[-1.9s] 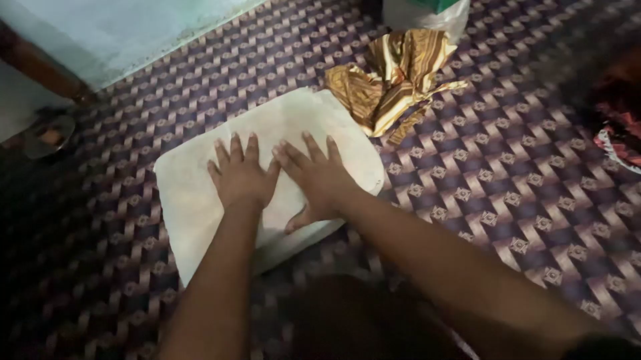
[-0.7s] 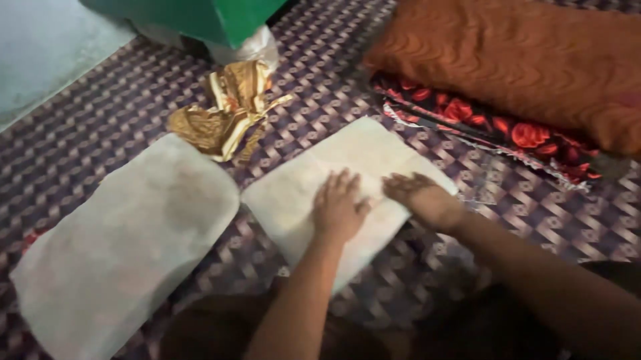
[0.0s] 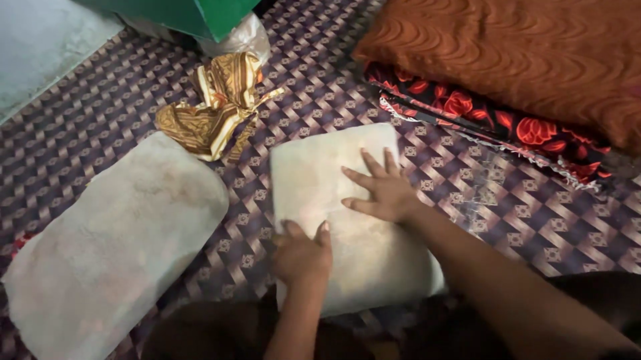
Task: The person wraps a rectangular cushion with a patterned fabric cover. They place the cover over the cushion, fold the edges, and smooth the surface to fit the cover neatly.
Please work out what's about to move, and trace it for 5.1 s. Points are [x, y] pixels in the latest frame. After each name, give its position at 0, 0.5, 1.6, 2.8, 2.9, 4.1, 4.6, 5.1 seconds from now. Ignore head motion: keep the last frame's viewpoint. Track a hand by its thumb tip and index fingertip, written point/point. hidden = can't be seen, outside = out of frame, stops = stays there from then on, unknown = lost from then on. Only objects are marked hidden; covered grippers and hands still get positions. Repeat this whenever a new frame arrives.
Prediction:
flat white rectangular cushion: [351, 220] [327, 218] [337, 223] stops
brown and cream floral cushion cover: [208, 125] [208, 125] [205, 129] [193, 47] [189, 19] [258, 157] [276, 164] [257, 166]
left hand: [326, 224]/[282, 218] [304, 202]/[290, 183] [234, 147]/[219, 137] outside outside [279, 200]/[276, 189] [239, 205]/[238, 175] [260, 208]/[256, 181]
right hand: [346, 207]/[346, 168] [312, 207]/[306, 172] [309, 193]/[314, 165] outside/[260, 4] outside [317, 199]/[326, 161] [368, 123]/[374, 103] [276, 198]/[243, 168]

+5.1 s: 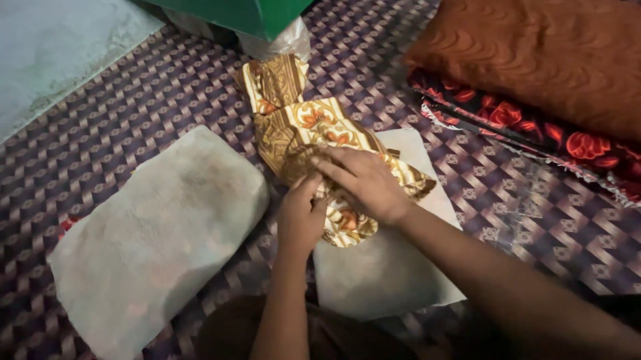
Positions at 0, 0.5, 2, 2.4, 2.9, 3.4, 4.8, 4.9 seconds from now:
flat white rectangular cushion: [391, 240] [391, 240] [391, 240] [391, 240] [391, 240] [390, 232] [382, 247] [369, 241]
brown and cream floral cushion cover: [330, 155] [334, 159] [293, 76] [322, 89] [330, 97] [327, 99] [356, 160] [348, 158]
left hand: [322, 198]/[320, 171] [305, 188]/[315, 178] [269, 120]/[263, 117] [280, 136]/[270, 108] [292, 140]/[285, 137] [305, 163]/[306, 149] [298, 247]/[296, 248] [298, 241]/[296, 241]
right hand: [342, 189]/[317, 156] [343, 194]/[324, 193] [411, 117]/[404, 117] [409, 122]/[403, 119] [417, 122]/[409, 111] [437, 140]/[427, 146] [440, 196]/[426, 184] [427, 196]/[415, 186]

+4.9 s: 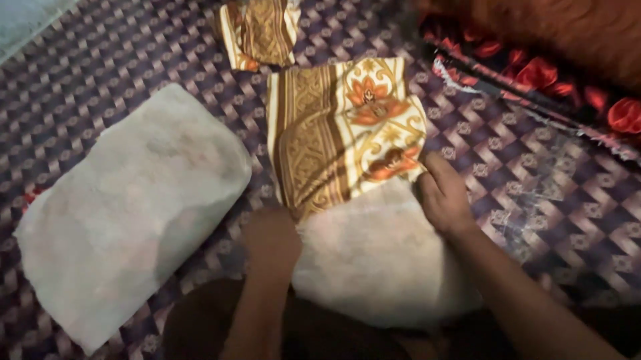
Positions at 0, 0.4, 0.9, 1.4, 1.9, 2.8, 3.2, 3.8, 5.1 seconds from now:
flat white rectangular cushion: [369, 215] [363, 221] [368, 210] [361, 205] [370, 197] [361, 187] [358, 182] [361, 184] [361, 168]
brown and cream floral cushion cover: [343, 130] [333, 138] [345, 135] [337, 134] [356, 124] [343, 124] [342, 124] [348, 141] [336, 128]
left hand: [290, 221]/[288, 220] [340, 197]/[336, 163] [389, 199]/[396, 187] [426, 152]/[439, 138] [338, 192]/[335, 167] [269, 203]/[270, 197] [323, 205]/[308, 183] [352, 220]/[368, 203] [283, 232]/[268, 237]
right hand: [430, 173]/[418, 162] [416, 172]/[406, 156] [424, 174]/[444, 173] [414, 182]/[411, 165] [415, 164]/[424, 149] [318, 245]/[341, 183] [324, 237]/[345, 185] [332, 235]/[340, 200] [319, 253]/[320, 202]

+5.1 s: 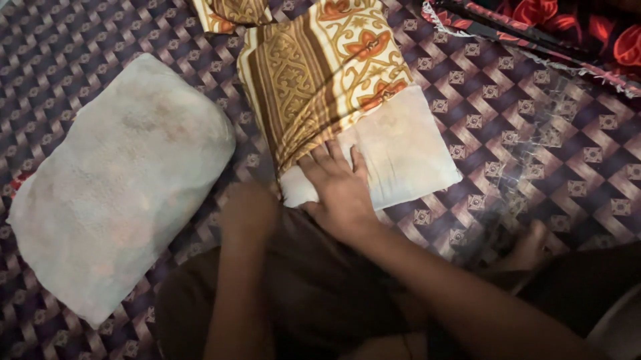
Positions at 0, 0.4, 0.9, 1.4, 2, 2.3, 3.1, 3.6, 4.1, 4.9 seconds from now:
flat white rectangular cushion: [351, 122] [339, 120] [334, 114] [335, 107] [336, 113] [339, 114] [333, 114] [343, 95] [352, 102] [343, 94]
brown and cream floral cushion cover: [320, 80] [320, 82] [315, 78] [325, 80] [328, 77] [336, 89] [325, 75] [325, 53] [332, 84] [327, 84]
left hand: [275, 193]/[261, 198] [352, 146]/[359, 118] [386, 72]/[390, 61] [431, 86]/[424, 91] [368, 135]/[375, 122] [392, 166]/[399, 160] [265, 163]/[269, 153] [262, 152]/[259, 152] [322, 210]/[317, 210] [416, 74]/[407, 55]
right hand: [307, 208]/[303, 157] [365, 152]/[374, 138] [380, 143]/[416, 98] [381, 147]/[394, 116] [393, 155]/[392, 126] [412, 143]/[406, 133] [387, 134]/[426, 115] [441, 122]/[384, 124] [352, 161]/[346, 158] [404, 131]/[393, 134]

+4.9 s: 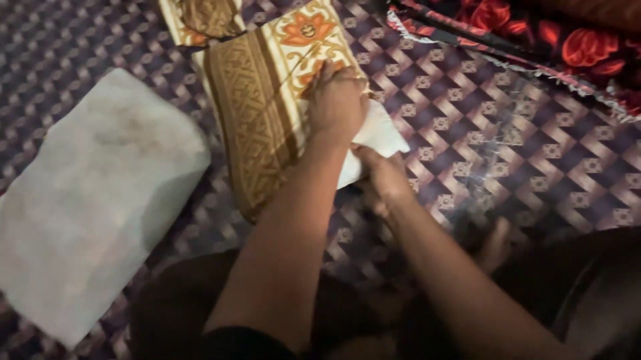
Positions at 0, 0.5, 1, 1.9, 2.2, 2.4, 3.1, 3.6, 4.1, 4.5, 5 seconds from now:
flat white rectangular cushion: [298, 115] [284, 119] [297, 126] [301, 146] [315, 139] [315, 140] [310, 125] [305, 121] [287, 118] [281, 127] [287, 130]
brown and cream floral cushion cover: [282, 105] [283, 114] [295, 126] [292, 127] [309, 125] [310, 125] [298, 109] [296, 107] [283, 106] [280, 112] [289, 121]
left hand: [367, 93]/[358, 75] [381, 143]/[386, 143] [340, 182]/[345, 172] [312, 201]/[307, 183] [291, 221]/[297, 204] [319, 228]/[292, 186] [309, 174]/[296, 137] [303, 170]/[293, 129] [287, 140]/[286, 144] [290, 146]/[295, 143] [325, 204]/[348, 180]
right hand: [359, 148]/[350, 151] [345, 161]/[339, 142] [373, 135]/[360, 129] [387, 163]/[389, 142] [420, 171]/[428, 162] [410, 154]/[408, 160] [348, 184]/[340, 185] [332, 204]/[364, 191] [327, 204]/[343, 191] [305, 195]/[304, 184] [380, 234]/[386, 222]

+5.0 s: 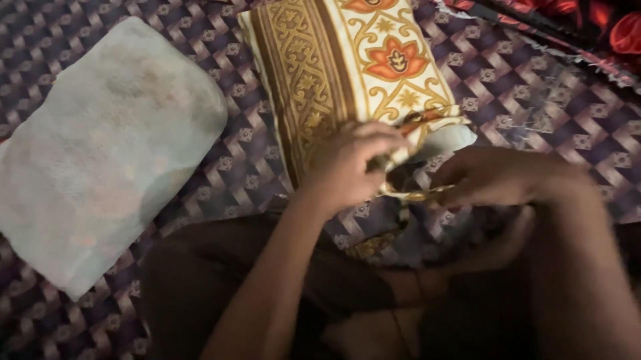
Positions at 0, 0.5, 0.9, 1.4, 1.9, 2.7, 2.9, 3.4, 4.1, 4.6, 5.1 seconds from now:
brown and cream floral cushion cover: [349, 82] [351, 89] [347, 92] [334, 93] [360, 106] [370, 119] [363, 129] [365, 123] [365, 127] [371, 126] [384, 125]
left hand: [381, 172]/[410, 149] [405, 164]/[401, 147] [380, 143]/[381, 137] [311, 117]/[262, 101] [309, 157]/[288, 102] [350, 118]/[329, 81] [295, 109]/[257, 93] [333, 107]/[310, 80] [331, 111]/[318, 84] [303, 101]/[277, 81] [301, 84]/[276, 56]
right hand: [431, 208]/[432, 198] [426, 113]/[438, 93] [463, 140]/[457, 148] [426, 106]/[438, 86] [434, 125]/[455, 107] [379, 129]/[384, 124] [399, 80]/[424, 53] [349, 120]/[358, 77] [332, 138]/[333, 102] [352, 137]/[371, 92] [437, 139]/[485, 80]

